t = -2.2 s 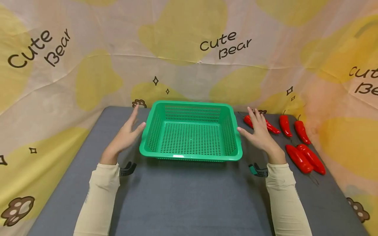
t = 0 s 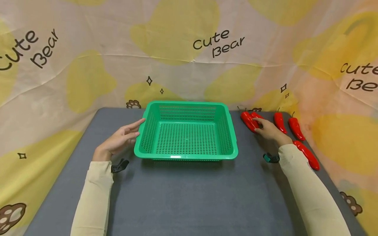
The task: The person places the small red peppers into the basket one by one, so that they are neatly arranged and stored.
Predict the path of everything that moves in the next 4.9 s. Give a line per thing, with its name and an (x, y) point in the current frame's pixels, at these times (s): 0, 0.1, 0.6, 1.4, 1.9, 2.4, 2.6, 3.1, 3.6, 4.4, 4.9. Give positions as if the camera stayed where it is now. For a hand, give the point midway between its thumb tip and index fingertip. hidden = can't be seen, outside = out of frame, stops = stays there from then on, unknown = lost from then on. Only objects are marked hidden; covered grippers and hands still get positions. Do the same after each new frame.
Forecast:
small red pepper: (249, 121) (249, 121) (248, 121) (247, 124) (250, 112) (241, 102) (231, 101) (201, 105) (191, 109) (176, 121) (169, 130)
right hand: (251, 124) (250, 124) (248, 123) (245, 121) (248, 109) (238, 99) (228, 99) (199, 102) (188, 108) (172, 119) (165, 127)

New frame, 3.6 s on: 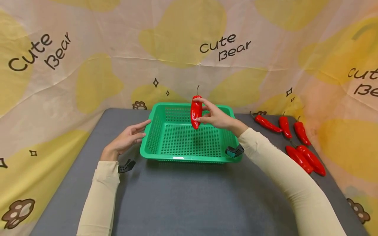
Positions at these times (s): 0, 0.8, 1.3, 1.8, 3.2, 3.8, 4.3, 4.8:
small red pepper: (196, 111) (181, 123) (174, 131) (169, 136) stops
right hand: (193, 110) (177, 121) (171, 128) (165, 132) (160, 132) (171, 126) (188, 119) (211, 114)

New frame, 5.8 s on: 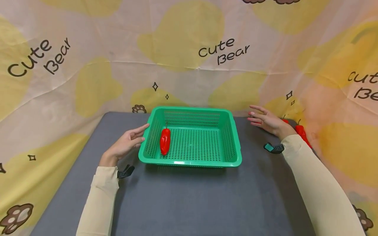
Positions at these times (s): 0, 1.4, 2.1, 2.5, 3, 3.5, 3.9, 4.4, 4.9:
small red pepper: hidden (265, 130) (258, 133) (258, 134) (260, 132) (258, 124) (245, 119) (225, 114) (204, 115)
right hand: (249, 109) (262, 123) (255, 127) (254, 131) (256, 127) (254, 118) (242, 113) (222, 109) (200, 109)

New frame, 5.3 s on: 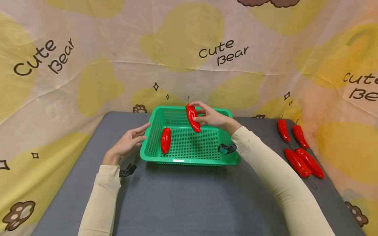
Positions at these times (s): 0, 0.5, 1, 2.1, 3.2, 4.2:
small red pepper: (193, 118) (184, 128) (177, 139) (174, 142) stops
right hand: (189, 113) (178, 124) (173, 134) (169, 136) (177, 122) (251, 125)

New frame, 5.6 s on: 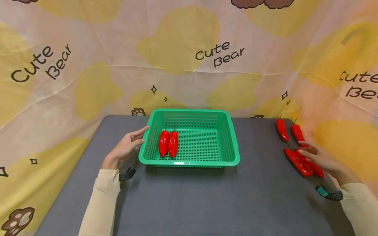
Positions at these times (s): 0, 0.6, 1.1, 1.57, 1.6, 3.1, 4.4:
small red pepper: (298, 163) (299, 164) (285, 163) (280, 161) (280, 161) (276, 134) (240, 123)
right hand: (296, 148) (294, 158) (285, 160) (278, 160) (278, 160) (273, 132) (238, 121)

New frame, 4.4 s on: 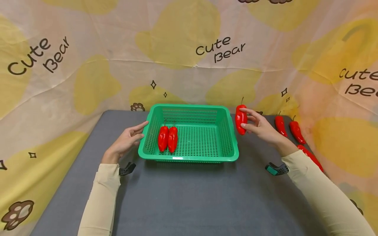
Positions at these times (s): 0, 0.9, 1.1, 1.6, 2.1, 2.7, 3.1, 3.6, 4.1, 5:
small red pepper: (241, 119) (213, 122) (206, 122) (192, 126) (184, 133) (182, 137) stops
right hand: (238, 117) (211, 119) (204, 119) (189, 124) (180, 131) (178, 136) stops

